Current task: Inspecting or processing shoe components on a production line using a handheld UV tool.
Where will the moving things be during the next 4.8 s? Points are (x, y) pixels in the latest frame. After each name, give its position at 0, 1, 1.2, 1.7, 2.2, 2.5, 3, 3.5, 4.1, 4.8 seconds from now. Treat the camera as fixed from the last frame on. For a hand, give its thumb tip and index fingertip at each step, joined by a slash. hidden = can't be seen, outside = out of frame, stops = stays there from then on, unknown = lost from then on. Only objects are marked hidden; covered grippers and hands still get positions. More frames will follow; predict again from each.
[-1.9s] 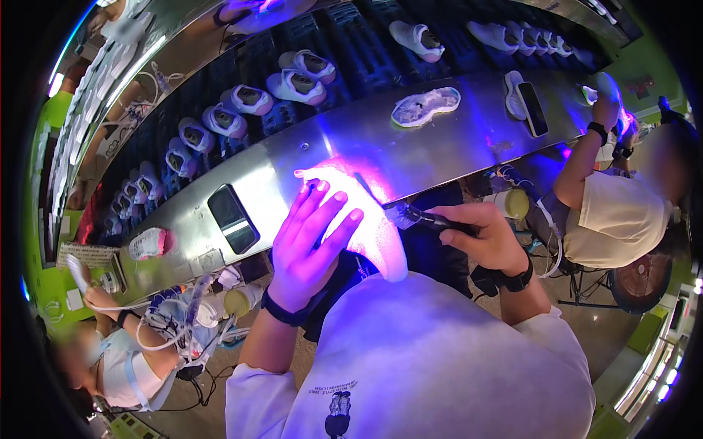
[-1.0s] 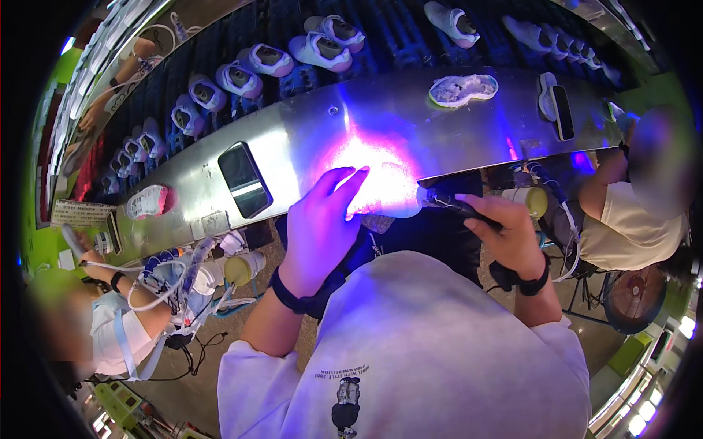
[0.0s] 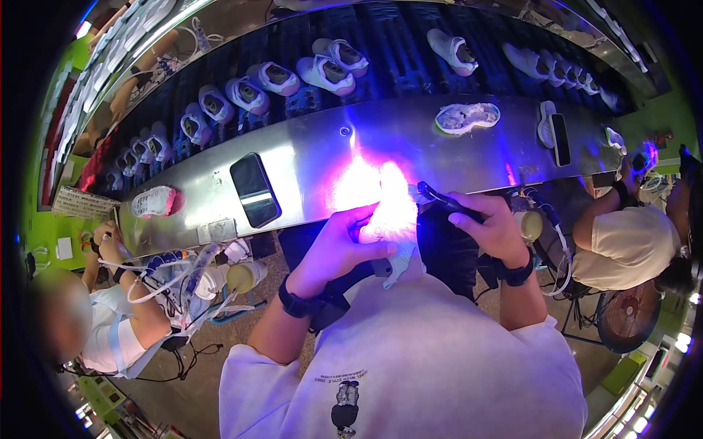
black-handled brush: (448, 202) (476, 229) (459, 210) (442, 198) (452, 189) (450, 174) (498, 171) (481, 153) (517, 176) (488, 173)
white shoe upper on last: (393, 219) (399, 201) (389, 206) (383, 207) (403, 195) (212, 108) (161, 131) (155, 134) (155, 134) hidden
white shoe upper on last: (215, 104) (215, 104) (215, 104) (215, 104) (215, 104) (215, 104) (215, 104) (215, 104) (173, 110) (336, 135)
left hand: (395, 248)/(389, 206) (398, 202)/(386, 197) (375, 196)/(383, 204) (355, 205)/(383, 217) (367, 186)/(387, 189) (222, 112)/(203, 117) (168, 131)/(157, 138) (186, 117)/(182, 128) (202, 91)/(197, 97) (348, 161)/(322, 134)
right hand: (452, 221)/(446, 197) (478, 244)/(473, 220) (468, 228)/(461, 199) (462, 214)/(449, 186) (452, 212)/(449, 185) (455, 200)/(454, 171) (496, 197)/(500, 175) (483, 181)/(485, 160) (516, 206)/(521, 184) (489, 192)/(489, 167)

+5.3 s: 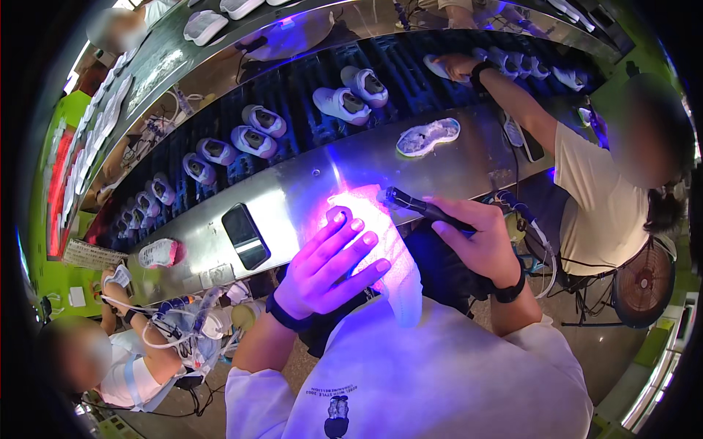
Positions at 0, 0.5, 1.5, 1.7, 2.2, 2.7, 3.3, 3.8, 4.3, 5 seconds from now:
black-handled brush: (426, 210) (436, 247) (436, 235) (429, 228) (427, 199) (420, 214) (436, 226) (436, 218) (407, 206) (445, 210)
white shoe upper on last: (379, 250) (369, 236) (366, 227) (363, 231) (375, 229) (372, 235) (372, 215) (366, 218) (360, 227) (386, 200)
left hand: (367, 269)/(385, 259) (362, 256)/(379, 243) (343, 245)/(352, 204) (346, 254)/(349, 209) (378, 263)/(369, 211) (376, 251)/(372, 227) (375, 224)/(367, 213) (352, 211)/(363, 220) (332, 227)/(357, 232) (350, 201)/(367, 198)
right hand: (439, 225)/(431, 195) (444, 258)/(433, 236) (437, 252)/(431, 231) (441, 240)/(429, 217) (434, 216)/(426, 197) (425, 232)/(415, 212) (445, 238)/(434, 221) (444, 232)/(435, 211) (428, 218)/(412, 196) (442, 218)/(435, 199)

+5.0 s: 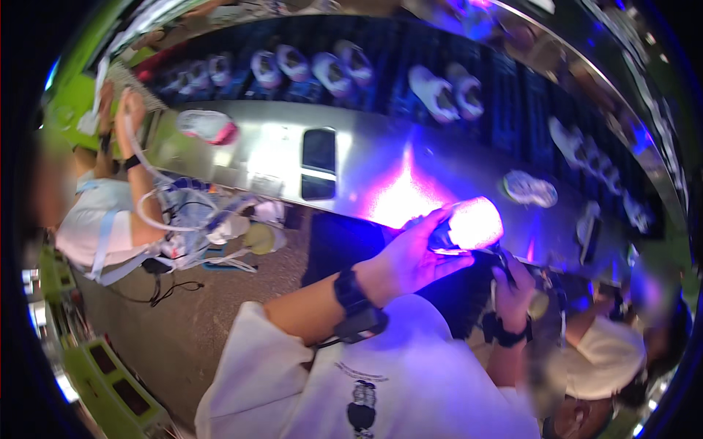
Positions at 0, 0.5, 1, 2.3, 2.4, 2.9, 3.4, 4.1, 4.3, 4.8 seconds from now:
black-handled brush: (503, 263) (526, 235) (537, 248) (531, 243) (527, 240) (533, 268) (518, 281) (521, 271) (521, 277) (506, 285)
white shoe upper on last: (467, 225) (235, 56) (233, 60) hidden hidden hidden hidden hidden hidden hidden
white shoe upper on last: (292, 61) (292, 61) (292, 61) (376, 135) (391, 147) (491, 280) (489, 260) (487, 243) (486, 243) (477, 240)
left hand: (440, 206)/(453, 212) (244, 56)/(223, 58) (247, 51)/(235, 53) (375, 142)/(374, 134) (396, 160)/(387, 142) (474, 287)/(498, 287) (474, 269)/(497, 265) (471, 242)/(499, 238) (465, 242)/(498, 232) (454, 247)/(486, 223)
right hand: (495, 268)/(502, 248) (518, 259)/(527, 244) (529, 268)/(536, 261) (524, 263)/(527, 247) (523, 261)/(527, 245) (529, 283)/(540, 262) (517, 300)/(517, 281) (521, 286)/(522, 267) (518, 291)/(518, 271) (505, 300)/(502, 280)

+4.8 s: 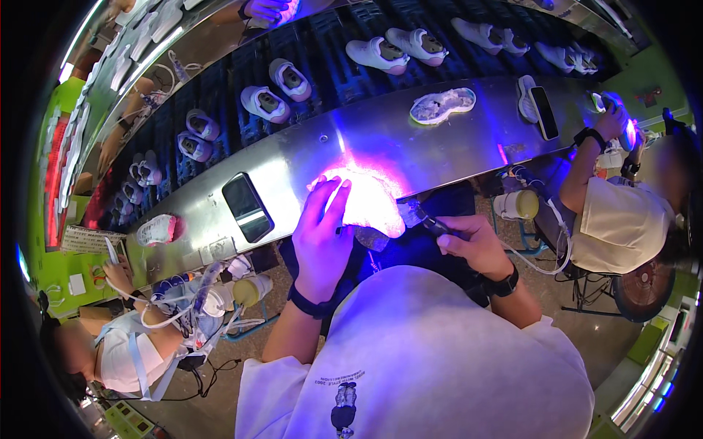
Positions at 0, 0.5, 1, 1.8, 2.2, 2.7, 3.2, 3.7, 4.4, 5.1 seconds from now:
black-handled brush: (433, 224) (445, 197) (431, 184) (432, 188) (456, 206) (452, 197) (435, 176) (436, 191) (472, 144) (470, 137)
white shoe upper on last: (365, 202) (373, 197) (375, 207) (379, 208) (377, 193) (370, 193) (370, 193) (376, 194) (151, 162) (158, 164)
white shoe upper on last: (202, 124) (202, 124) (202, 124) (202, 124) (202, 124) (202, 124) (202, 124) (202, 124) (202, 124) (168, 133)
left hand: (347, 222)/(349, 183) (358, 219)/(354, 175) (379, 245)/(361, 188) (384, 215)/(368, 204) (379, 196)/(375, 188) (352, 181)/(365, 189) (341, 189)/(365, 200) (349, 199)/(387, 202) (156, 157)/(143, 168) (187, 122)/(186, 123)
right hand: (439, 241)/(428, 221) (451, 211)/(445, 188) (432, 202)/(425, 181) (438, 205)/(432, 187) (461, 222)/(453, 204) (456, 213)/(451, 191) (455, 193)/(443, 169) (442, 204)/(432, 182) (475, 173)/(477, 151) (474, 166)/(477, 148)

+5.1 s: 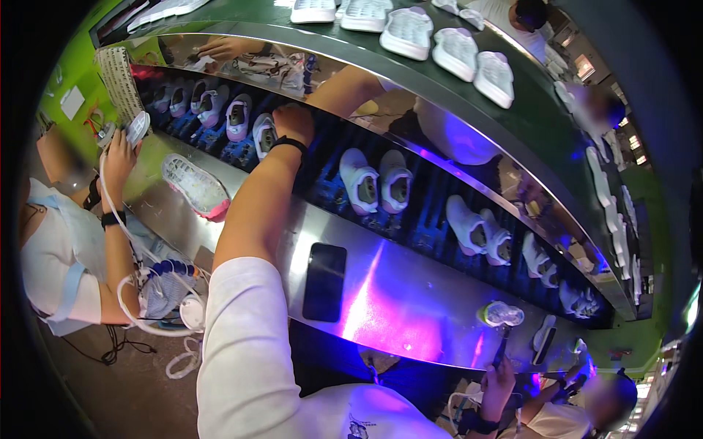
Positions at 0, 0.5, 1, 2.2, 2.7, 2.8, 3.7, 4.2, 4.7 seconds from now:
black-handled brush: (501, 347) (486, 360) (484, 388) (500, 373) (498, 375) (498, 371) (478, 387) (480, 382) (488, 375)
white shoe upper on last: (294, 119) (365, 229) (441, 366) (469, 389) (466, 383) (467, 380) (456, 363) (453, 357) (446, 365)
left hand: (301, 116)/(297, 114) (346, 230)/(365, 224) (457, 363)/(455, 348) (463, 400)/(485, 399) (459, 395)/(479, 392) (460, 391)/(479, 388) (441, 367)/(477, 356) (436, 366)/(464, 345) (436, 391)/(457, 355)
right hand: (490, 368)/(498, 356) (480, 375)/(487, 363) (490, 400)/(499, 390) (498, 385)/(505, 372) (498, 388)/(502, 376) (496, 385)/(501, 373) (477, 397)/(473, 389) (477, 393)/(483, 383) (485, 385)/(489, 372)

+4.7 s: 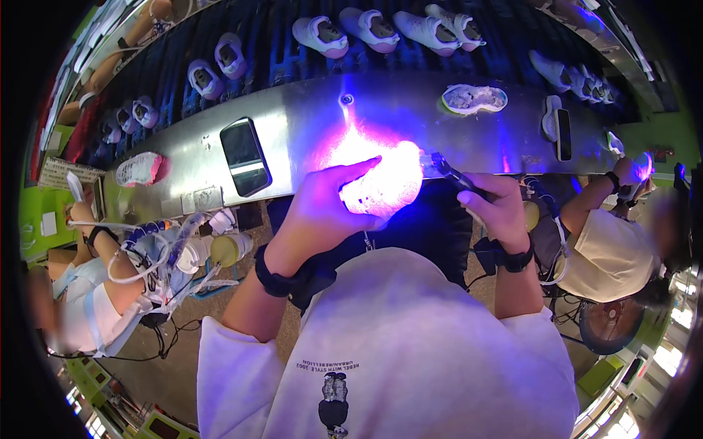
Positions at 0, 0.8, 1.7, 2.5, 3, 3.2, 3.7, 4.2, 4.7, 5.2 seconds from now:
black-handled brush: (458, 179) (449, 203) (467, 204) (446, 174) (448, 164) (478, 145) (498, 148) (500, 156) (486, 164) (488, 199)
white shoe upper on last: (384, 183) (389, 188) (391, 169) (381, 186) (330, 116) (200, 59) (150, 98) stops
white shoe upper on last: (231, 55) (231, 55) (231, 55) (231, 55) (231, 55) (231, 55) (231, 55) (140, 58) (422, 187) (427, 202)
left hand: (375, 223)/(378, 163) (396, 203)/(390, 187) (386, 160)/(384, 164) (354, 181)/(389, 196) (311, 113)/(330, 109) (216, 57)/(199, 67) (157, 95)/(149, 102) (221, 50)/(208, 59) (408, 193)/(420, 166) (421, 215)/(448, 210)
right hand: (460, 196)/(458, 175) (449, 216)/(447, 199) (471, 224)/(473, 203) (460, 195)/(456, 168) (455, 183)/(455, 161) (478, 174)/(481, 150) (497, 177)/(505, 154) (493, 176)/(495, 160) (488, 184)/(487, 160) (492, 218)/(493, 193)

